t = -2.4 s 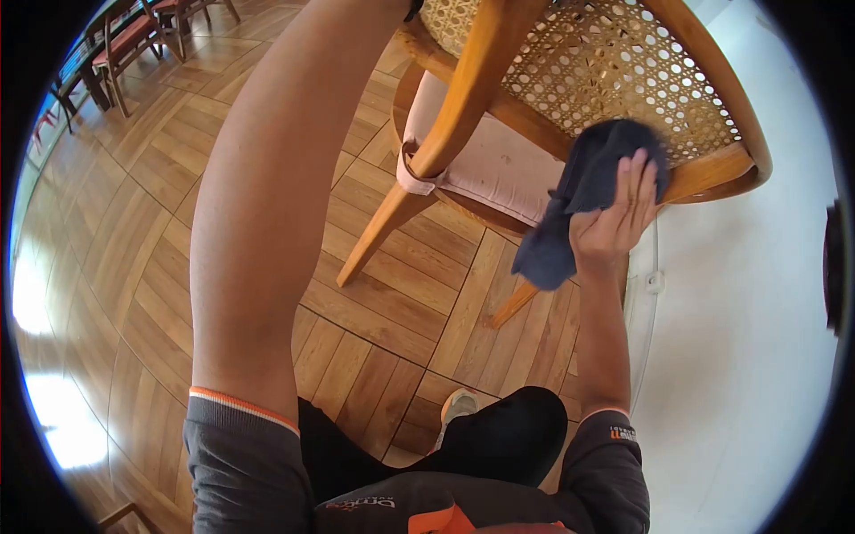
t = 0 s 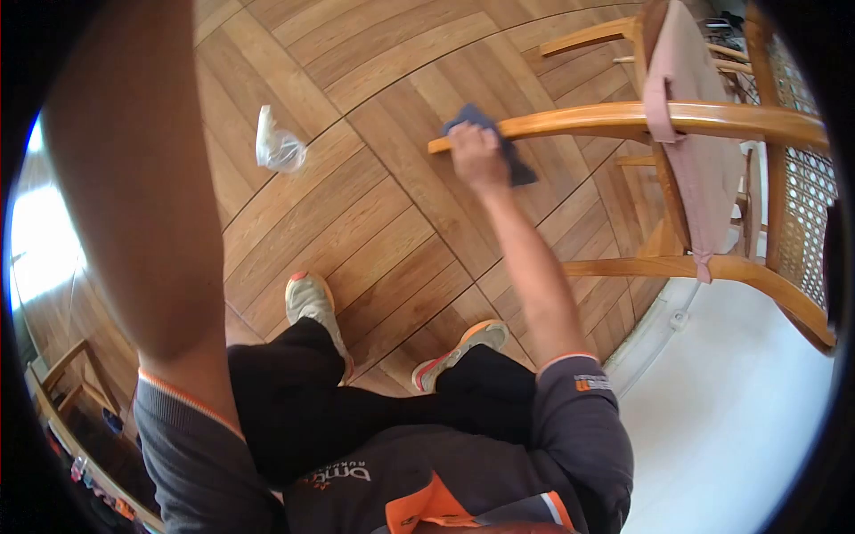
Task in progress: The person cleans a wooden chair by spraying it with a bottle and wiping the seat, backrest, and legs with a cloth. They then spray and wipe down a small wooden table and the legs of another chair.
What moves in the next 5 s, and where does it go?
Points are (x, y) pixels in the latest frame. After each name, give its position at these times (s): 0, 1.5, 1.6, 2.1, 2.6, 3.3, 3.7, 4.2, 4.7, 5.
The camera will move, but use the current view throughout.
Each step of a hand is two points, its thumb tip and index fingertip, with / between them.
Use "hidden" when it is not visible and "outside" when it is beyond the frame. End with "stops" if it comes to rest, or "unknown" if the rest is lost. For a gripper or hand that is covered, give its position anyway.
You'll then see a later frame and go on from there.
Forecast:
dark blue cleaning cloth: (489, 139) (698, 332) (687, 265) (589, 268) (623, 263) (627, 269) (581, 269) (642, 240) (629, 256) (641, 226)
right hand: (449, 143)/(451, 135) (690, 312)/(697, 293) (682, 260)/(698, 276) (589, 255)/(601, 261) (618, 255)/(629, 257) (629, 258)/(632, 250) (595, 267)/(598, 267) (635, 247)/(649, 229) (638, 271)/(651, 246) (651, 246)/(665, 220)

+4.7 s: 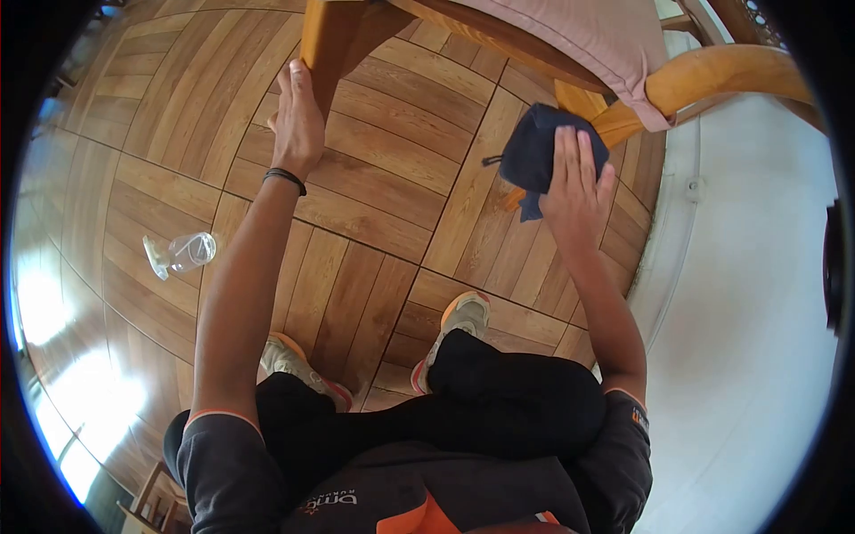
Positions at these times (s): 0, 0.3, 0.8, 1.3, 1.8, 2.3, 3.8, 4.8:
dark blue cleaning cloth: (541, 154) (528, 107) (435, 132) (353, 67) (342, 186) (704, 224) (526, 207) (631, 40)
left hand: (294, 67)/(301, 61) (292, 67)/(300, 62) (270, 40)/(307, 43) (251, 41)/(315, 48) (226, 53)/(280, 46) unknown
right hand: (568, 166)/(562, 124) (562, 125)/(557, 80) (496, 81)/(470, 86) (300, 72)/(303, 65) (371, 150)/(334, 167) (706, 219)/(686, 185) (540, 187)/(519, 192) (674, 3)/outside

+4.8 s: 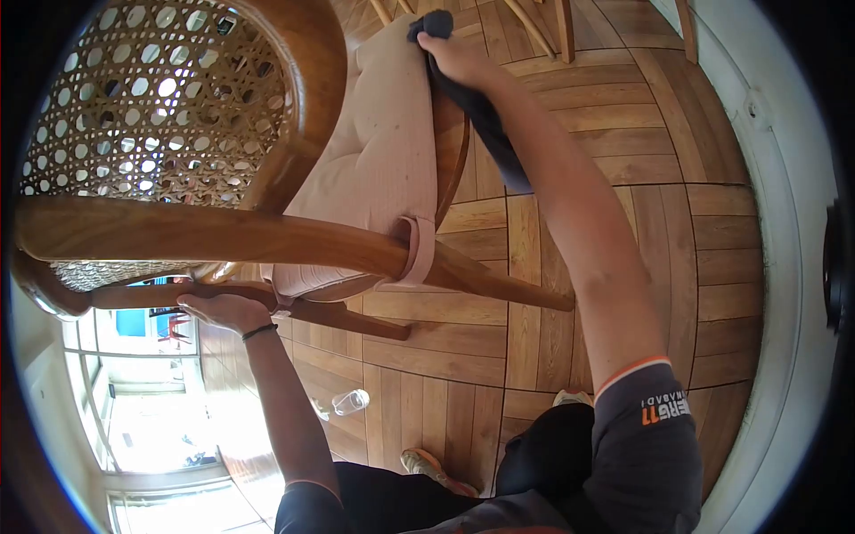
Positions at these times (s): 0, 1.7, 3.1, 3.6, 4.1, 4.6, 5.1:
dark blue cleaning cloth: (470, 104) (285, 312) hidden (396, 281) (400, 284) (403, 286) (414, 234)
left hand: (181, 302)/(188, 275) (159, 372)/(162, 355) unknown
right hand: (419, 35)/(433, 48) (304, 319)/(271, 308) unknown

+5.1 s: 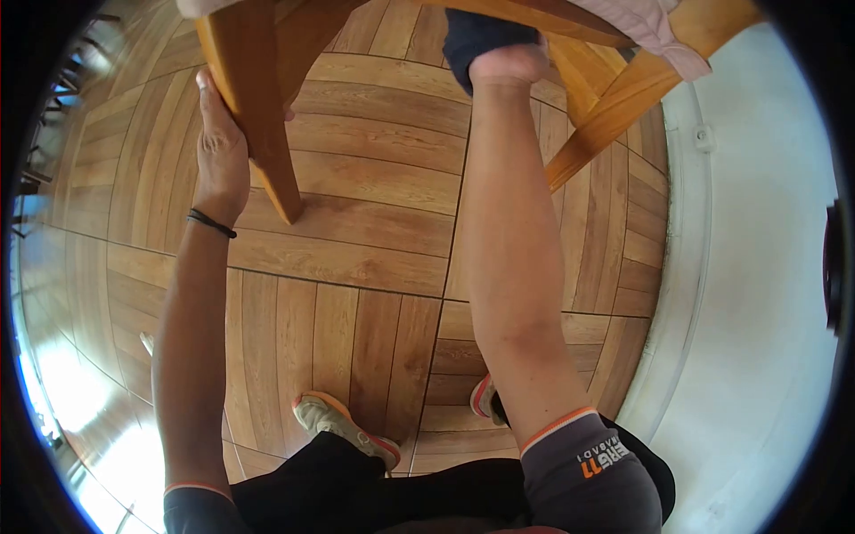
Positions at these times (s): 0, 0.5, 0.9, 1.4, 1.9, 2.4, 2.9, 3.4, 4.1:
dark blue cleaning cloth: (478, 37) (422, 61) (330, 77) (334, 85) (323, 197) (238, 331) (79, 341) hidden hidden
left hand: (197, 76)/(268, 77) (200, 76)/(264, 77) (197, 76)/(254, 71) (211, 86)/(247, 85) (221, 145)/(207, 136) (214, 377)/(182, 365) (154, 323)/(148, 320) (35, 255)/(32, 245) unknown
right hand: (552, 17)/outside (510, 13)/outside outside outside (342, 146)/(316, 147) (238, 293)/(225, 307) (58, 311)/(72, 315) unknown

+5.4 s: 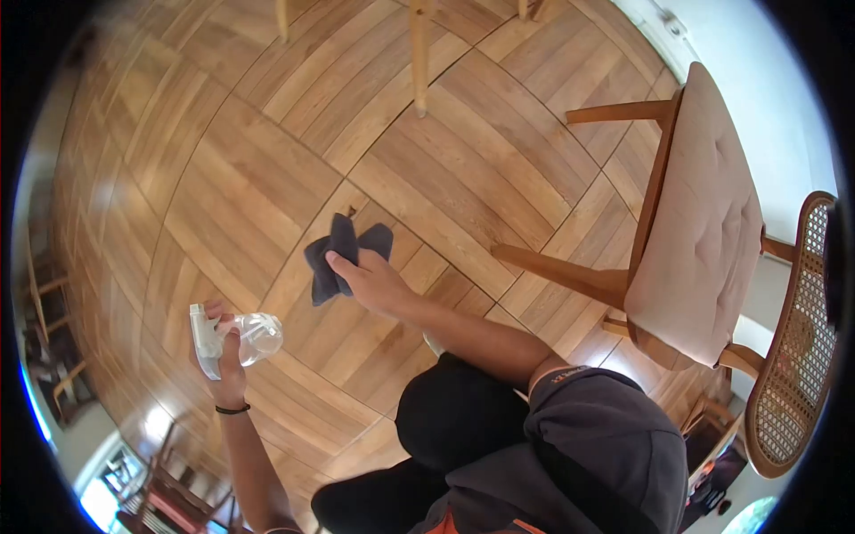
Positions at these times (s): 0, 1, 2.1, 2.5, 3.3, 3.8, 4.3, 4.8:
dark blue cleaning cloth: (343, 254) (505, 258) (367, 314) (551, 398) (514, 262) (531, 255) (511, 284) (617, 323)
clear spray bottle with white trigger: (238, 339) (542, 147) (421, 249) (406, 231) (354, 235) (343, 239) (377, 244) (406, 259)
left hand: (231, 334)/(219, 310) (535, 162)/(577, 165) (428, 262)/(443, 248) (410, 244)/(431, 228) (352, 244)/(367, 235) (343, 248)/(355, 237) (386, 253)/(390, 234) (416, 262)/(416, 233)
right hand: (330, 258)/(334, 280) (503, 255)/(499, 259) (361, 321)/(367, 324) (544, 390)/(560, 381) (507, 265)/(517, 250) (527, 267)/(536, 250) (493, 297)/(507, 286) (604, 306)/(630, 304)

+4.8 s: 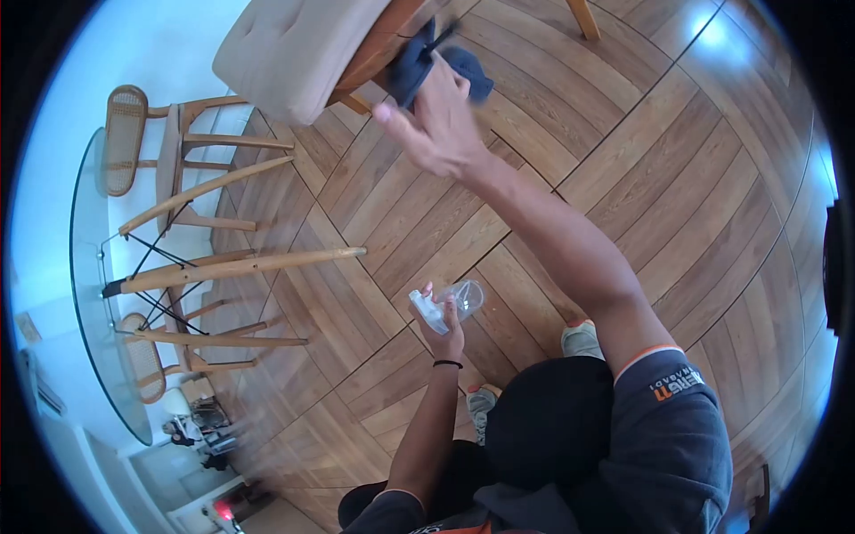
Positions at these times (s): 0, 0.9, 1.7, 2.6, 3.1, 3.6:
dark blue cleaning cloth: (434, 69) (486, 140) (435, 208) (383, 96) (392, 121) (458, 177)
left hand: (450, 296)/(424, 289) (449, 297)/(425, 292) (478, 278)/(426, 268) (381, 61)/(382, 38) (386, 99)/(405, 92) (461, 168)/(471, 166)
right hand: (381, 117)/(410, 58) (460, 174)/(463, 136) (471, 211)/(459, 188) outside outside outside

